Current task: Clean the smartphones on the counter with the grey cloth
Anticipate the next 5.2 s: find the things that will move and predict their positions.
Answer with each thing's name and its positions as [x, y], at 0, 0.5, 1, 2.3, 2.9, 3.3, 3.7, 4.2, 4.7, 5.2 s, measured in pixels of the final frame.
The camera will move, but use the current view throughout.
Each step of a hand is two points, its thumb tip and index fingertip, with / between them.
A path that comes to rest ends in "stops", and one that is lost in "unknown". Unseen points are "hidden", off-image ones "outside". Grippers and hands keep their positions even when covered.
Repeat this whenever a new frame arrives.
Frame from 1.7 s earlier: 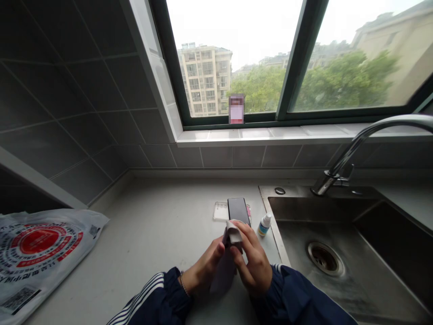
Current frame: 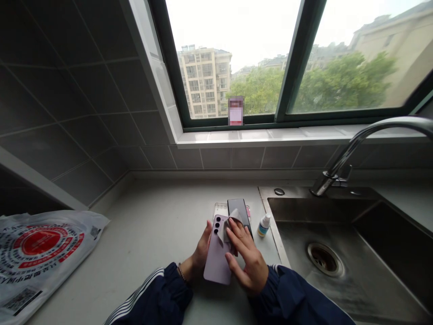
lilac smartphone: [219, 251] [220, 252] [220, 253] [219, 249] [219, 249] [221, 250] [223, 252] [224, 257] stops
grey cleaning cloth: [229, 230] [228, 230] [228, 229] [226, 231] [229, 232] [235, 238] [237, 239] [239, 238] [238, 241] [237, 244]
left hand: [212, 220]/[236, 223] [213, 222]/[236, 224] [212, 221]/[237, 225] [209, 221]/[236, 228] [209, 221]/[234, 225] [209, 223]/[236, 230] [213, 225]/[238, 237] [217, 232]/[241, 249] [214, 230]/[235, 230] [216, 231]/[241, 248]
right hand: [231, 253]/[227, 228] [233, 251]/[228, 228] [234, 252]/[229, 228] [237, 250]/[229, 234] [239, 242]/[234, 231] [240, 237]/[239, 228] [239, 236]/[239, 229] [242, 234]/[240, 225] [239, 237]/[237, 227] [239, 237]/[234, 233]

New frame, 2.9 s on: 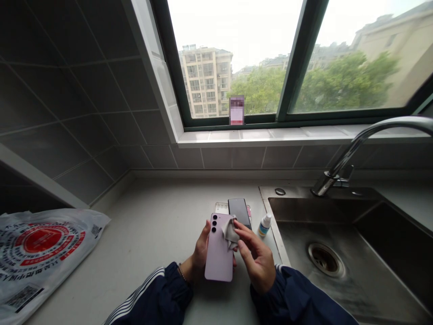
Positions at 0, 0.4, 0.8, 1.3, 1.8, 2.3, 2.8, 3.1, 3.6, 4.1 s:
lilac smartphone: [220, 248] [222, 250] [223, 251] [225, 257] stops
grey cleaning cloth: [230, 232] [236, 237] [238, 239] [240, 238] [238, 241] [238, 244] [238, 243] stops
left hand: [209, 221]/[235, 225] [210, 223]/[237, 229] [213, 225]/[239, 237] [217, 232]/[241, 249] [215, 230]/[235, 230] [217, 231]/[242, 248] [218, 232]/[233, 225] [222, 236]/[234, 224] [222, 237]/[233, 227] [217, 232]/[241, 243]
right hand: [240, 242]/[234, 231] [240, 237]/[240, 228] [239, 236]/[239, 228] [242, 234]/[241, 225] [239, 236]/[237, 227] [240, 237]/[234, 233] [239, 239]/[231, 231] [239, 239]/[232, 233] [237, 238]/[239, 242] [240, 236]/[234, 224]

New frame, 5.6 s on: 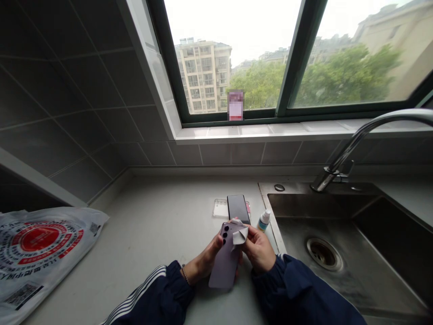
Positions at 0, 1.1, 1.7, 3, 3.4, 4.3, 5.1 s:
lilac smartphone: [226, 256] [223, 259] [222, 268] hidden [217, 243] [213, 232] [212, 232]
grey cleaning cloth: hidden [238, 236] [228, 225] [232, 220] [219, 233] [220, 243] [213, 244]
left hand: [220, 236]/[237, 226] [223, 233]/[241, 255] [232, 244]/[242, 236] unknown

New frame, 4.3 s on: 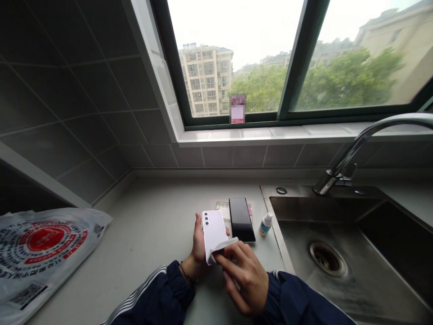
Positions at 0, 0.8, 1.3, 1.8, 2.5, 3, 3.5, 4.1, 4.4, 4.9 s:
lilac smartphone: [215, 235] [214, 235] [212, 233] [212, 236] [214, 237] [219, 229] [226, 218] [226, 217] [224, 220] [218, 223]
grey cleaning cloth: [222, 246] [215, 247] [218, 246] [219, 243] [221, 241] [229, 233] [238, 243] [234, 245] [231, 252] [226, 263]
left hand: [200, 214]/[223, 218] [201, 215]/[222, 222] [199, 215]/[221, 226] [198, 216]/[218, 217] [201, 217]/[220, 220] [206, 216]/[226, 218] [218, 220]/[221, 211] [213, 219]/[214, 206] [207, 217]/[215, 205] [204, 216]/[213, 205]
right hand: [229, 277]/[214, 257] [221, 268]/[210, 258] [219, 273]/[210, 258] [225, 267]/[213, 249] [223, 264]/[215, 252] [236, 248]/[227, 238] [239, 240]/[237, 232] [236, 238]/[234, 238] [231, 243]/[229, 244] [229, 253]/[227, 255]

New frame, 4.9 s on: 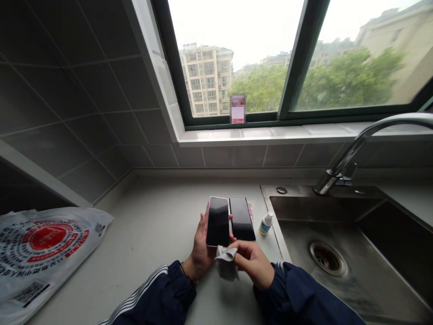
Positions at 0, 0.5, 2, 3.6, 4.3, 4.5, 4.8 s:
grey cleaning cloth: [227, 262] [221, 236] [216, 265] [212, 275] stops
left hand: [205, 215]/[214, 205] [207, 217]/[217, 205] [214, 215]/[221, 212] [232, 237]/[208, 203] [230, 237]/[208, 203] [229, 237]/[209, 201] [228, 237]/[214, 201]
right hand: [230, 252]/[228, 253] [224, 265]/[217, 241] [228, 270]/[216, 255] [226, 279]/[213, 270] stops

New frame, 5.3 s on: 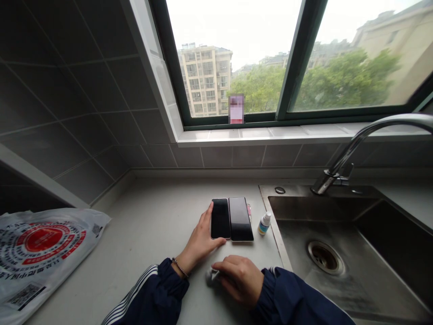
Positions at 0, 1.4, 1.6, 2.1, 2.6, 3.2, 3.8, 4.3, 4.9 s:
grey cleaning cloth: [212, 276] [227, 277] [227, 277] [227, 277] [227, 277] [227, 277] [227, 277] [227, 277] [220, 271]
large black smartphone: [241, 219] [241, 219] [241, 219] [241, 219] [240, 219] [239, 219] [225, 224] [220, 229] [218, 229]
left hand: [225, 239]/[213, 202] [234, 242]/[221, 254] [235, 243]/[219, 255] [236, 242]/[224, 253] [238, 243]/[236, 248] [237, 241]/[235, 246] [207, 217]/[226, 217] [209, 217]/[233, 221] [203, 216]/[228, 218]
right hand: [223, 279]/[211, 269] [241, 237]/[241, 238] [247, 238]/[250, 242] [249, 237]/[252, 237] [248, 236]/[252, 238] [242, 230]/[249, 238] [238, 241]/[240, 249] [240, 237]/[241, 250] [231, 282]/[230, 274]

